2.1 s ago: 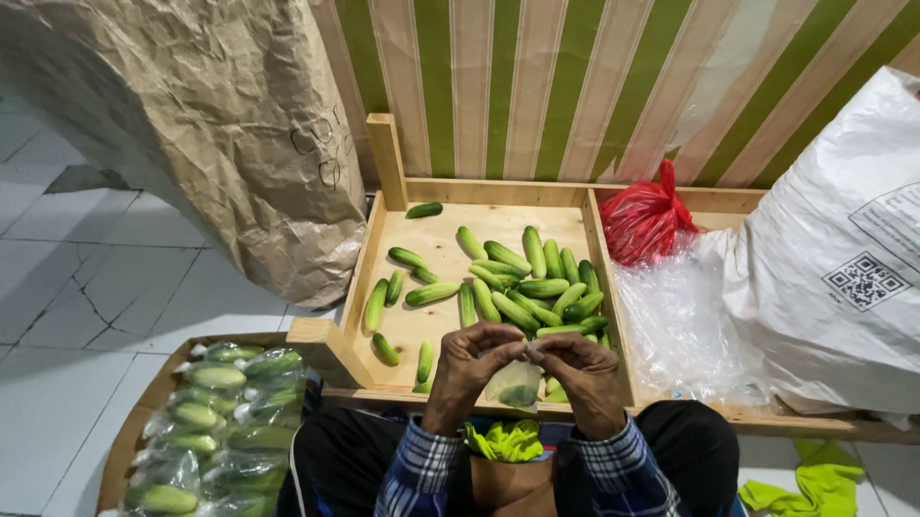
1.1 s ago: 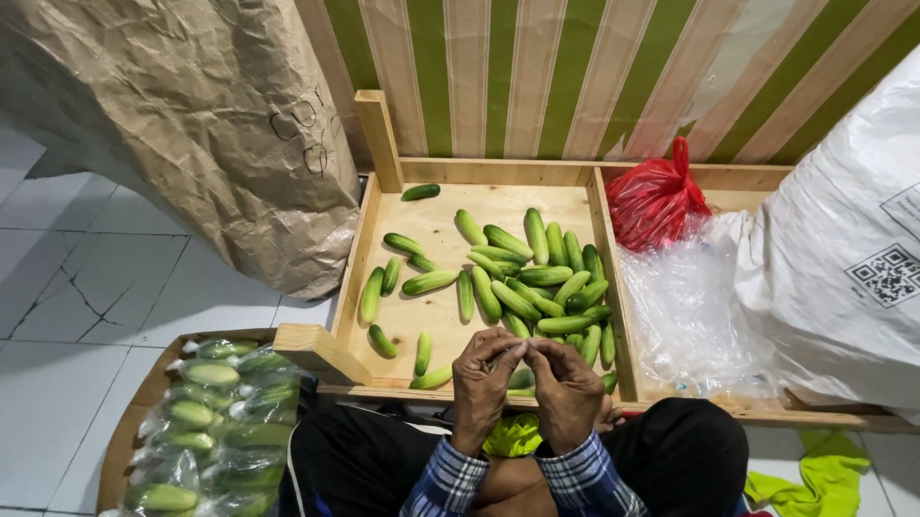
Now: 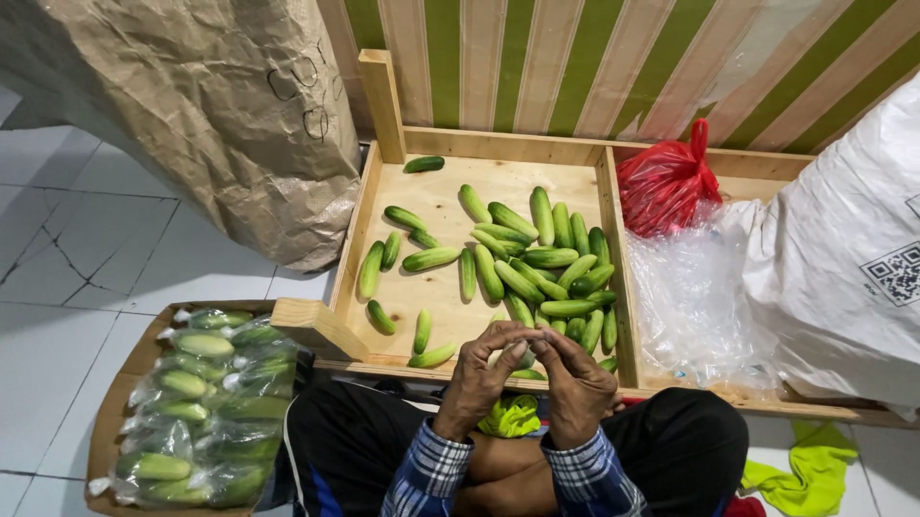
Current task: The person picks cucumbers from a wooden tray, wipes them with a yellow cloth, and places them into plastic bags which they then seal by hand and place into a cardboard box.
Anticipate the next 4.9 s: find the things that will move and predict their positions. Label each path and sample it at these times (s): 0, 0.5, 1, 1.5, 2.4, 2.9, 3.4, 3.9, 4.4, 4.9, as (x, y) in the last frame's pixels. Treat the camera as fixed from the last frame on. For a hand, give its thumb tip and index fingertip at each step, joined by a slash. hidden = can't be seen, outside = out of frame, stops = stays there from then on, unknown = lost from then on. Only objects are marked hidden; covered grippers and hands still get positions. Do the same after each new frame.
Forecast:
cucumber in clear plastic bag: (519, 360) (518, 370) (513, 376) (511, 383) (503, 398) (507, 395) (513, 413) (510, 420) (529, 415) (519, 418)
left hand: (527, 345)/(543, 333) (527, 344)/(526, 337) (531, 346)/(520, 339) (528, 353)/(525, 343) (533, 347)/(535, 335) (521, 345)/(536, 356) (520, 342)/(534, 362) (535, 349)/(543, 357) (546, 345)/(556, 361) (523, 344)/(530, 359)
right hand: (538, 342)/(546, 328) (540, 346)/(541, 334) (537, 349)/(538, 339) (535, 357)/(539, 345) (527, 354)/(523, 331) (531, 336)/(522, 324) (540, 332)/(528, 299) (545, 348)/(535, 338) (586, 324)/(581, 312) (534, 348)/(522, 321)

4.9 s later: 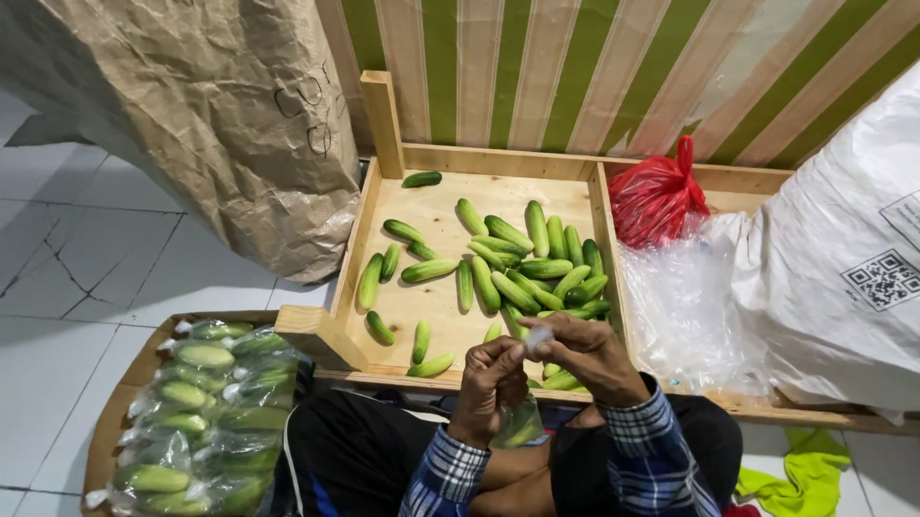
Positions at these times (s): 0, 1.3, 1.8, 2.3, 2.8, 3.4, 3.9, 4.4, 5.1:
cucumber in clear plastic bag: (519, 418) (534, 427) (534, 428) (517, 410) (508, 328) (507, 389) (499, 389) (493, 355) (496, 377)
left hand: (522, 346)/(528, 361) (534, 355)/(535, 368) (534, 354)/(538, 372) (537, 359)/(552, 370) (520, 335)/(507, 307) (492, 379)/(518, 377) (494, 382)/(503, 373) (498, 353)/(505, 345) (483, 380)/(493, 365)
right hand: (533, 349)/(520, 324) (554, 351)/(528, 331) (545, 361)/(535, 341) (546, 350)/(544, 345) (522, 320)/(521, 307) (516, 421)/(514, 416) (516, 423)/(513, 416) (515, 394)/(511, 387) (499, 368)/(494, 357)

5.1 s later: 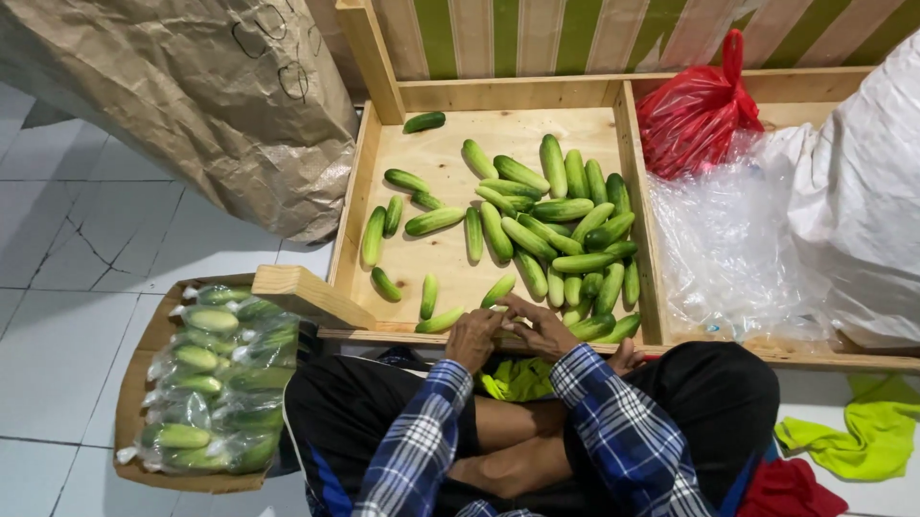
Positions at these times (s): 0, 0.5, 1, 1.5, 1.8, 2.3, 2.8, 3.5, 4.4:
left hand: (494, 334)/(503, 318) (485, 319)/(495, 302) (484, 318)/(484, 312) (482, 316)/(479, 320) (481, 317)/(477, 319) (481, 318)/(480, 311) (486, 320)/(489, 313) (491, 314)/(493, 310) (493, 313)/(492, 312)
right hand: (505, 321)/(499, 309) (502, 312)/(496, 295) (492, 310)/(497, 300) (490, 311)/(488, 305) (487, 323)/(486, 307) (490, 319)/(487, 309) (494, 319)/(490, 313) (504, 317)/(498, 314) (496, 311)/(493, 306)

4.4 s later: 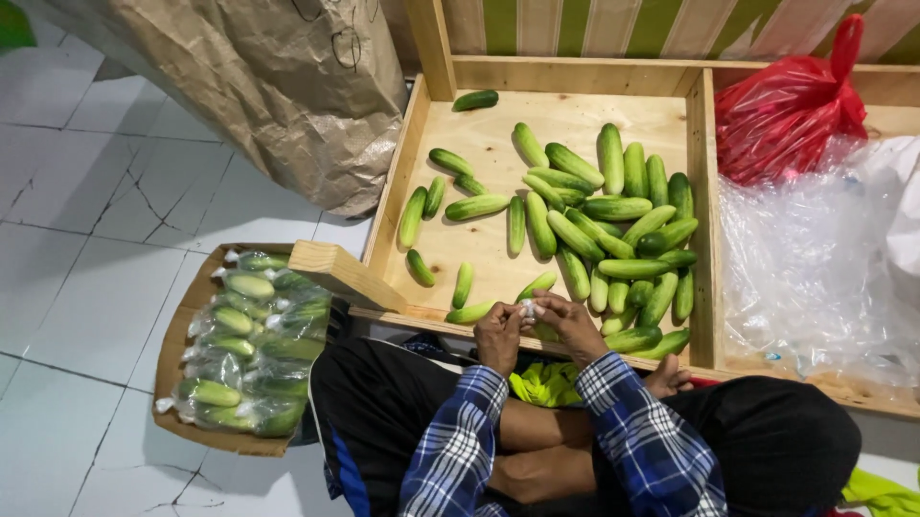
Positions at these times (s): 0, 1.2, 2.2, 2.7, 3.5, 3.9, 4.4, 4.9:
cucumber in clear plastic bag: (535, 323) (540, 327) (450, 374) (202, 371) (200, 393) (214, 380) (223, 375) (223, 375)
left hand: (525, 310)/(525, 309) (530, 312)/(529, 311) (379, 363)/(382, 359) (156, 378)/(158, 374) (161, 397)/(157, 390) (200, 384)/(185, 379) (197, 390)/(182, 384) (358, 360)/(365, 350)
right hand: (529, 309)/(526, 303) (537, 312)/(537, 305) (477, 365)/(474, 339) (236, 372)/(241, 347) (225, 381)/(227, 383) (239, 372)/(232, 377) (263, 386)/(255, 388) (386, 396)/(371, 390)

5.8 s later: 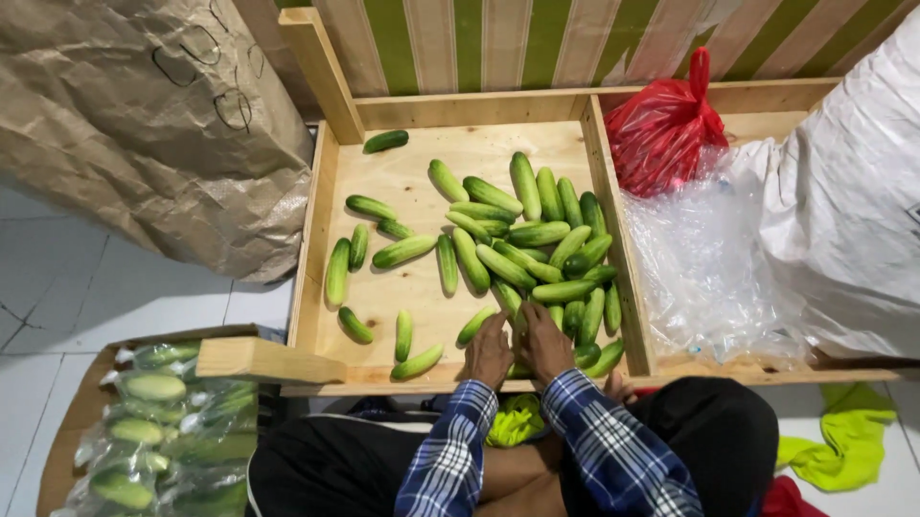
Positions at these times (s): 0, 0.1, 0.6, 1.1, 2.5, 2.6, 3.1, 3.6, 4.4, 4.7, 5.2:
yellow wiping cloth: (516, 421) (516, 421) (516, 421) (516, 421) (502, 412) (495, 413) (491, 427) (473, 476) (498, 451) (532, 385) (521, 403)
green cucumber with dark tip: (509, 300) (509, 300) (504, 305) (487, 327) (473, 385) (477, 384) (486, 391) (478, 395) (493, 390) (496, 409) (494, 407)
left hand: (505, 335)/(510, 313) (506, 340)/(511, 311) (502, 325)/(499, 314) (494, 317)/(481, 310) (458, 355)/(464, 327) (462, 359)/(475, 332) (475, 371)/(481, 336) (464, 371)/(476, 337) (474, 374)/(491, 341) (482, 378)/(496, 342) (478, 380)/(498, 346)
right hand: (522, 348)/(520, 305) (519, 352)/(518, 303) (504, 327)/(515, 307) (493, 358)/(505, 330) (506, 443)/(518, 394) (505, 451)/(515, 408) (518, 445)/(507, 408) (503, 477)/(481, 451) (522, 456)/(498, 425) (548, 398)/(530, 368) (535, 412)/(522, 383)

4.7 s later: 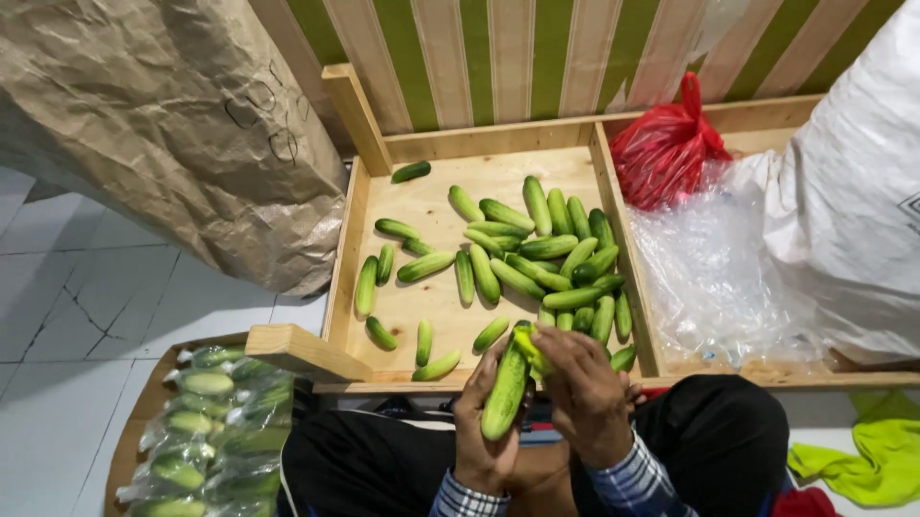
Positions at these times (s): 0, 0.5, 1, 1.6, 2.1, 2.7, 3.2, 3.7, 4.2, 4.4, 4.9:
yellow wiping cloth: (529, 346) (519, 360) (492, 407) (511, 373) (516, 350) (519, 409) (510, 422) (529, 410) stops
green cucumber with dark tip: (506, 385) (503, 381) (505, 369) (501, 372) (500, 379) (494, 364) (493, 364) (558, 338) (641, 291) (650, 298) (650, 299)
left hand: (493, 358)/(507, 329) (490, 357)/(509, 332) (485, 360)/(506, 334) (483, 359)/(505, 342) (484, 357)/(500, 339) (472, 354)/(491, 331) (469, 353)/(489, 329) (547, 320)/(559, 319) (659, 279)/(647, 288) (676, 292)/(655, 293) (669, 297)/(656, 293)
right hand: (550, 369)/(533, 341) (538, 381)/(526, 353) (520, 429)/(502, 401) (536, 401)/(517, 380) (538, 371)/(519, 343) (528, 417)/(506, 389) (516, 430)/(503, 399) (572, 353)/(573, 327) (674, 297)/(681, 286) (673, 304)/(685, 294) (681, 316)/(679, 308)

